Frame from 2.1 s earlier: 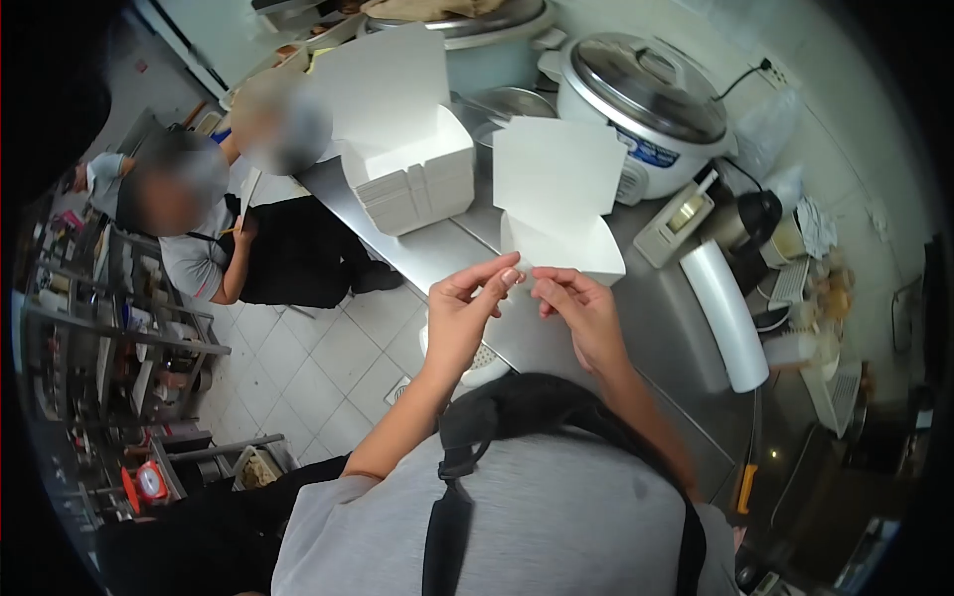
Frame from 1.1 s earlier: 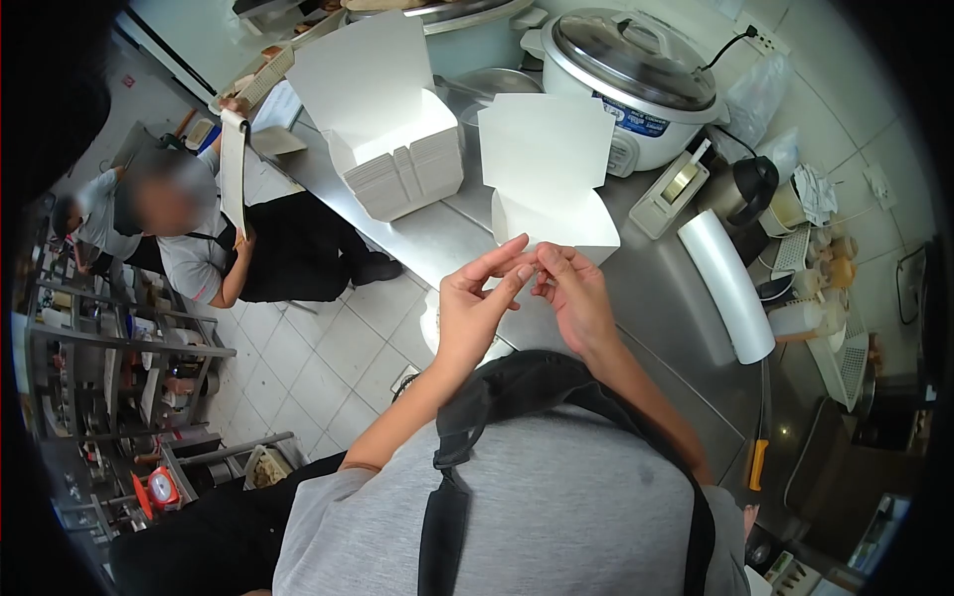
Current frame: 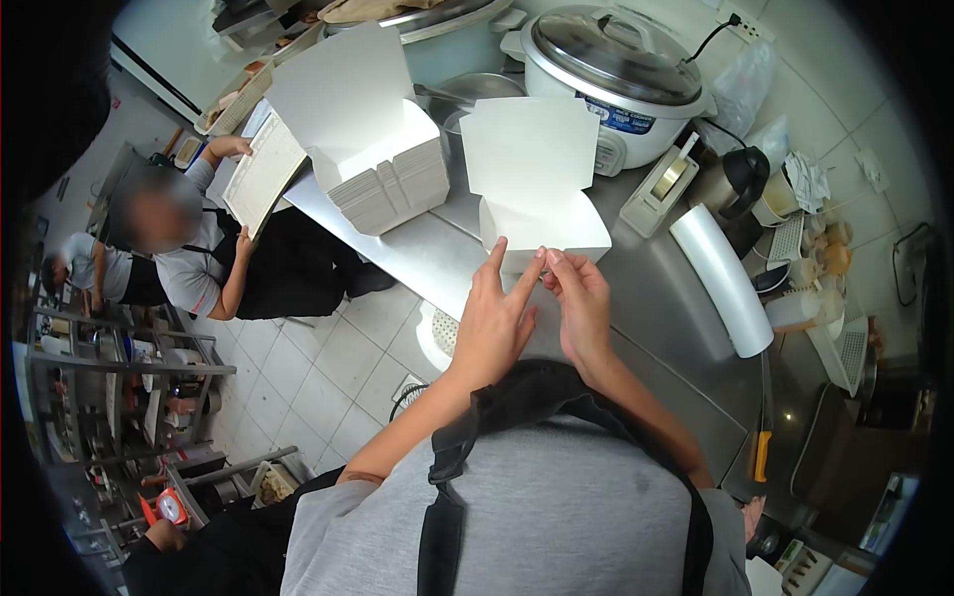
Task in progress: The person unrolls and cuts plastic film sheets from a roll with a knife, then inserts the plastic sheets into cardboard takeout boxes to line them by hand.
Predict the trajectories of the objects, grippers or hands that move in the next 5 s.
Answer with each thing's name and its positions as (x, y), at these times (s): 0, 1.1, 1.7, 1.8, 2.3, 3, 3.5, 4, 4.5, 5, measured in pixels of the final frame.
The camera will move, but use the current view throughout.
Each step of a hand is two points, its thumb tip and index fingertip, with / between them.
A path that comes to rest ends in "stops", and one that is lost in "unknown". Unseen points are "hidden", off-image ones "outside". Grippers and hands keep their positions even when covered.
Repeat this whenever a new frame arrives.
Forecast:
white cardboard takeout box: (537, 194) (532, 210) (537, 218) (537, 217) (510, 184) stops
small piece of clear tape: (543, 256) (544, 249) (535, 243) (532, 245) (519, 225) hidden hidden hidden hidden hidden
beige tape dispenser: (659, 189) (659, 189) (659, 189) (659, 189) (659, 189) (670, 189) (666, 203) (684, 196) stops
left hand: (528, 312)/(544, 253) (515, 286)/(522, 280) (504, 280)/(513, 272) (504, 281)/(513, 274) (496, 268)/(501, 261) (648, 229)/(641, 189) (639, 252)/(632, 223) (670, 291)/(677, 274) (680, 262)/(684, 254) (674, 250)/(674, 241)
right hand: (556, 255)/(553, 258) (552, 245)/(554, 246) (539, 240)/(545, 241) (539, 240)/(546, 237) (665, 272)/(671, 260) (732, 323)/(750, 271) (735, 339)/(741, 281) (741, 334)/(758, 292) (740, 340)/(764, 289) (736, 327)/(752, 314)

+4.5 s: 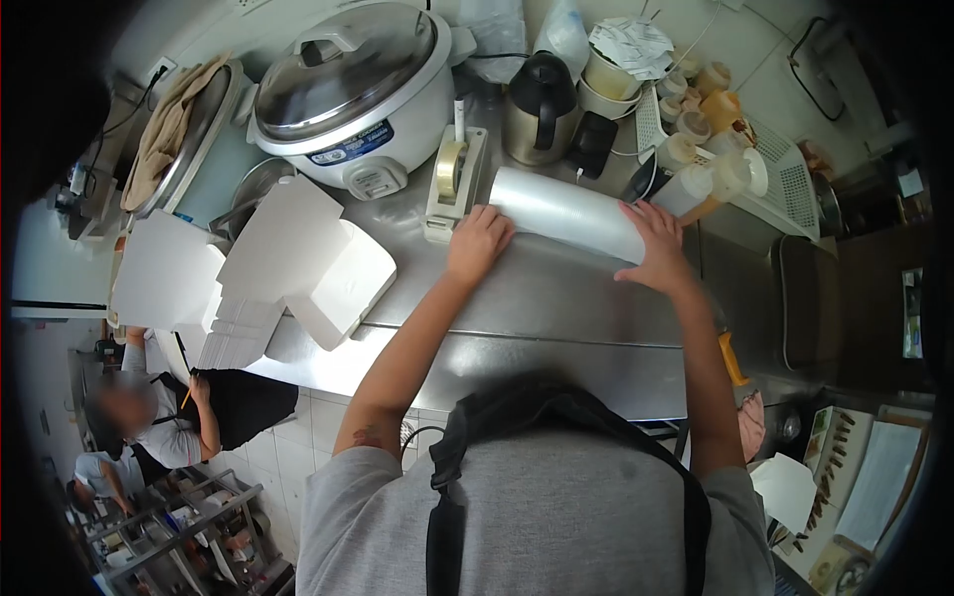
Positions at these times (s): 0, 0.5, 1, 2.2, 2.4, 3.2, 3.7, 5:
roll of plastic film: (568, 213) (556, 212) (563, 208) (563, 205) (577, 198) (585, 190) (587, 204) (563, 207)
clear plastic film sheet: hidden hidden (543, 235) (556, 213) (573, 209) (576, 220) (575, 330) (536, 469)
left hand: (507, 234)/(505, 226) (478, 238)/(473, 229) (482, 251)/(478, 243) (451, 210)/(440, 209) (521, 233)/(515, 202) (470, 231)/(469, 228) (446, 327)/(435, 335) (449, 494)/(449, 477)
right hand: (623, 275)/(624, 207) (611, 264)/(620, 244) (664, 201)/(699, 198) (634, 245)/(640, 247) (641, 256)/(647, 258) (693, 242)/(684, 219) (713, 329)/(709, 312) (623, 493)/(615, 496)

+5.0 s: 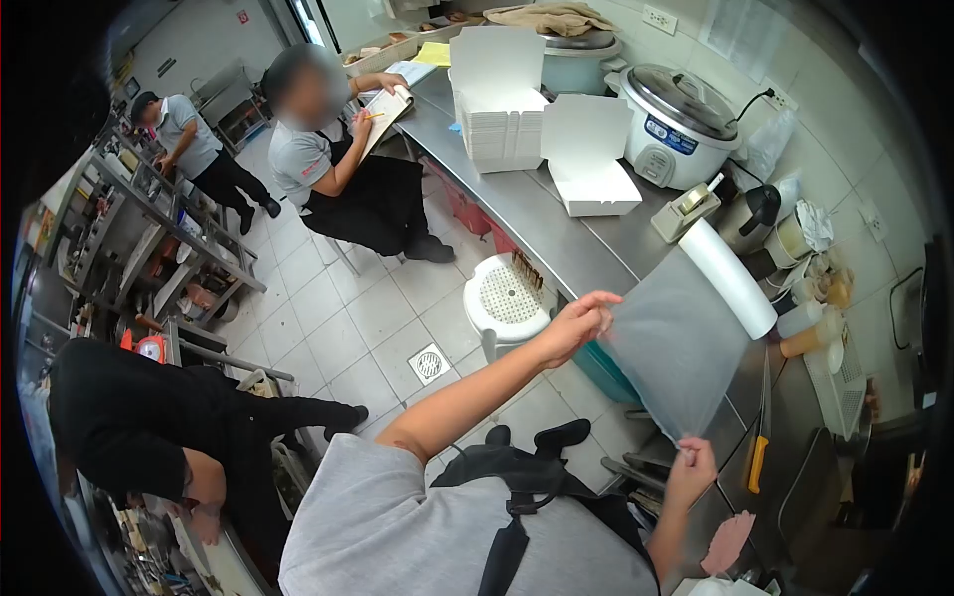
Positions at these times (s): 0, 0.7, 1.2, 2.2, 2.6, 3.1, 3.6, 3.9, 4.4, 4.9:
yellow-handled knife: (763, 425) (763, 425) (763, 425) (763, 425) (764, 401) (771, 417) (779, 359) (758, 314) (759, 300) (748, 306)
clear plastic film sheet: (678, 346) (643, 353) (647, 340) (647, 340) (677, 330) (683, 326) (683, 323) (681, 322) (693, 318) (696, 319)
left hand: (600, 321)/(618, 305) (559, 371)/(555, 342) (566, 363)/(559, 349) (548, 332)/(536, 320) (657, 265)/(642, 253) (663, 264)/(654, 261) (666, 272)/(657, 258) (666, 271)/(656, 253) (694, 387)/(718, 363) (681, 264)/(681, 250)
right hand: (688, 448)/(686, 441) (611, 453)/(606, 447) (718, 336)/(719, 327) (733, 351)/(740, 333) (753, 436)/(772, 423) (764, 450)/(772, 444) (782, 384)/(783, 395) (771, 343)/(776, 349) (773, 335)/(775, 341) (762, 328)/(765, 331)

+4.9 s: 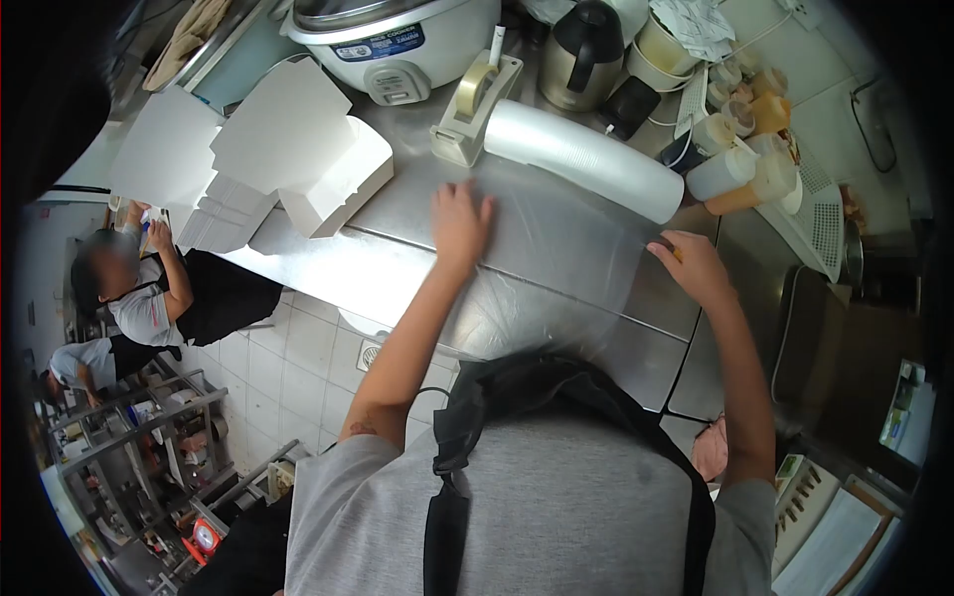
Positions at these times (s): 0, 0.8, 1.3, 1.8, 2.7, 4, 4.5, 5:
yellow-handled knife: (619, 221) (607, 210) (585, 196) (565, 187) (593, 202) (729, 304) (726, 320) (697, 315)
left hand: (492, 203)/(483, 183) (485, 190)/(470, 186) (485, 189)/(468, 181) (487, 195)/(466, 186) (488, 195)/(464, 185) (486, 195)/(466, 181) (502, 227)/(488, 209) (493, 226)/(496, 221)
right hand: (654, 245)/(664, 238) (641, 239)/(653, 237) (618, 221)/(624, 213) (611, 212)/(582, 187) (635, 220)/(610, 198) (751, 314)/(737, 288) (729, 350)/(743, 323) (708, 301)/(723, 284)

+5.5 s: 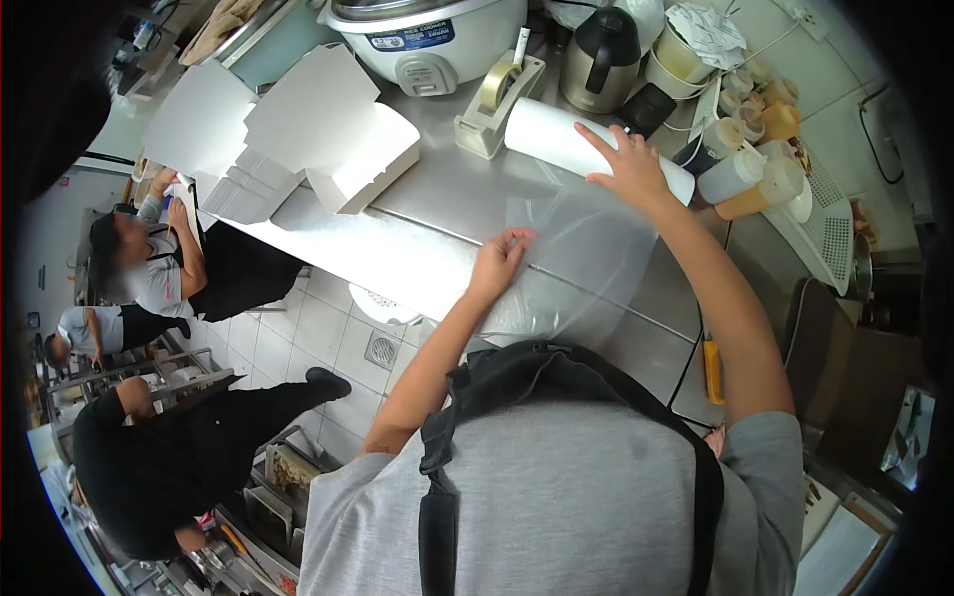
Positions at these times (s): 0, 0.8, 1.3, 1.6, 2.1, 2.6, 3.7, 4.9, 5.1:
clear plastic film sheet: (569, 268) (583, 281) (584, 279) (569, 312) (518, 305) (434, 289) (358, 179) (350, 197) (363, 198)
left hand: (522, 243)/(527, 235) (582, 228)/(563, 221) (600, 225)/(602, 237) (611, 298)/(617, 304) (519, 240)/(523, 242) (417, 222)/(434, 205) (310, 184)/(314, 188) (306, 193)/(297, 181) (310, 193)/(313, 203)
right hand: (593, 178)/(577, 128) (608, 187)/(579, 125) (608, 185)/(585, 121) (606, 180)/(588, 114) (617, 296)/(600, 258) (513, 274)/(470, 280) (389, 126)/(402, 117) (427, 149)/(413, 144) (433, 154)/(411, 144)

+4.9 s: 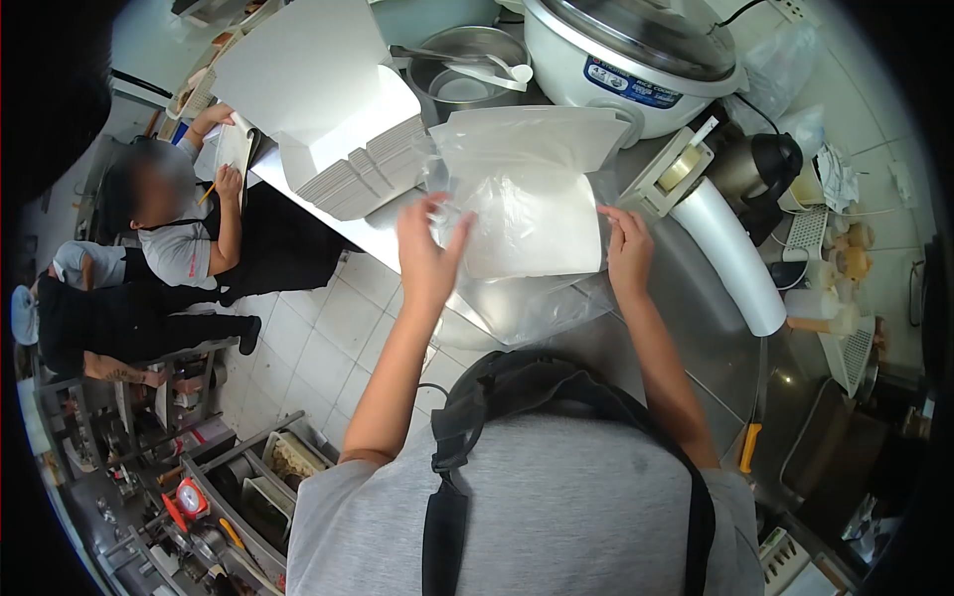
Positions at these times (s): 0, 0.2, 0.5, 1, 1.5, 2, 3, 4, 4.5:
white cardboard takeout box: (529, 194) (529, 194) (529, 194) (529, 194) (540, 178) (549, 167) (551, 159) (532, 189) (547, 190)
clear plastic film sheet: (525, 246) (524, 243) (523, 245) (522, 243) (527, 236) (536, 241) (544, 223) (536, 246) (548, 257)
left hand: (476, 227)/(457, 203) (452, 214)/(444, 222) (450, 234)/(447, 245) (462, 233)/(455, 245) (469, 224)/(461, 207) (521, 243)/(528, 208) (522, 168)/(565, 148) (470, 241)/(494, 227) (487, 288)/(511, 275)
right hand: (615, 220)/(603, 208) (615, 224)/(599, 206) (615, 225)/(597, 203) (558, 220)/(549, 197) (545, 225)/(552, 185) (547, 225)/(553, 187) (581, 203)/(585, 199) (621, 250)/(599, 240) (632, 276)/(620, 254)

